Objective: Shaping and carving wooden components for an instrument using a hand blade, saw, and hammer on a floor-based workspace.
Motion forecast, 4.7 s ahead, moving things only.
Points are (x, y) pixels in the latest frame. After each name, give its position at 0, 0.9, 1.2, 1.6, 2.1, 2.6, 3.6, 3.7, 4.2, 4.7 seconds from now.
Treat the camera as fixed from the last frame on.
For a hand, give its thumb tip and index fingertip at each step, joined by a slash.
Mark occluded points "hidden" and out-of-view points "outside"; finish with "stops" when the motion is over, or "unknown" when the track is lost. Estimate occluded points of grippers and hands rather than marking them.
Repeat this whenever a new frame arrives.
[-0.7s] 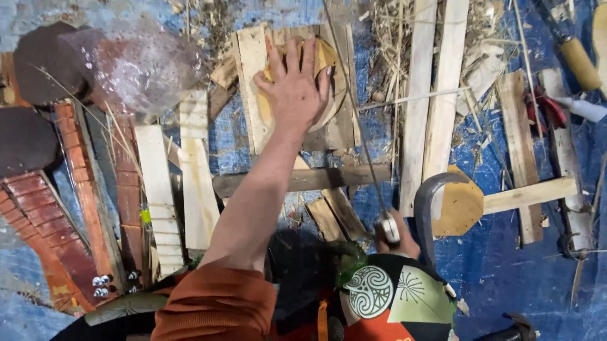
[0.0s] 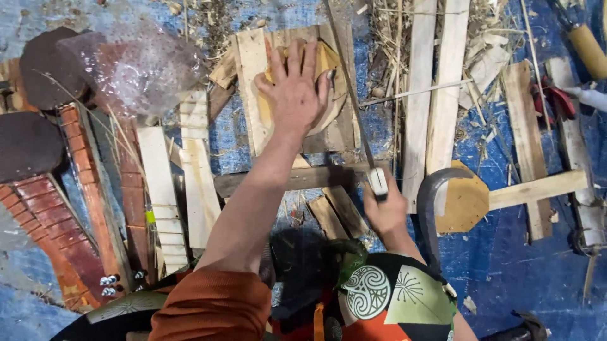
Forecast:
hand saw with black handle: (353, 99) (350, 76) (426, 72) (403, 77) (403, 77) (403, 77) (419, 64) (418, 68) (423, 70) (443, 81)
rounded yellow wooden plate: (301, 87) (301, 84) (302, 82) (298, 78) (319, 110) (314, 107) (316, 98) (316, 88) (312, 94) (312, 94)
square panel of joined wooden slats: (298, 91) (298, 91) (298, 91) (297, 95) (288, 72) (284, 77) (295, 98) stops
left hand: (327, 74)/(312, 39) (329, 67)/(310, 32) (322, 65)/(306, 29) (242, 88)/(236, 97) (234, 62)/(232, 77) (245, 75)/(236, 88) (292, 75)/(284, 55) (294, 63)/(291, 42) (335, 90)/(310, 52) (338, 89)/(314, 46)
right hand: (368, 188)/(383, 165) (364, 157)/(376, 134) (410, 149)/(430, 127) (366, 136)/(383, 116) (336, 119)/(364, 83) (332, 109)/(358, 84) (412, 170)/(438, 151) (412, 170)/(439, 151) (415, 171)/(440, 153) (421, 170)/(420, 167)

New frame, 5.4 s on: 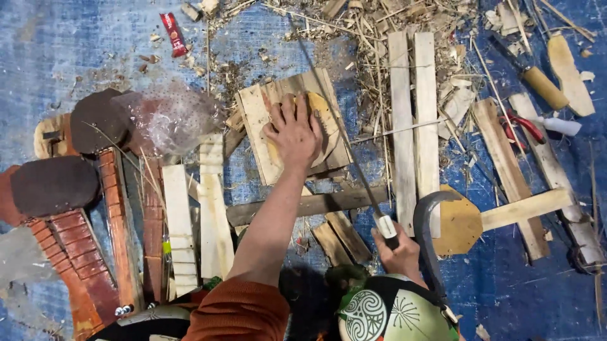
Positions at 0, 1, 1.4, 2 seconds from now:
hand saw with black handle: (352, 156) (369, 137) stops
right hand: (375, 232)/(383, 224) (381, 210)/(387, 199) (380, 215)/(385, 206) (378, 221)/(384, 214)

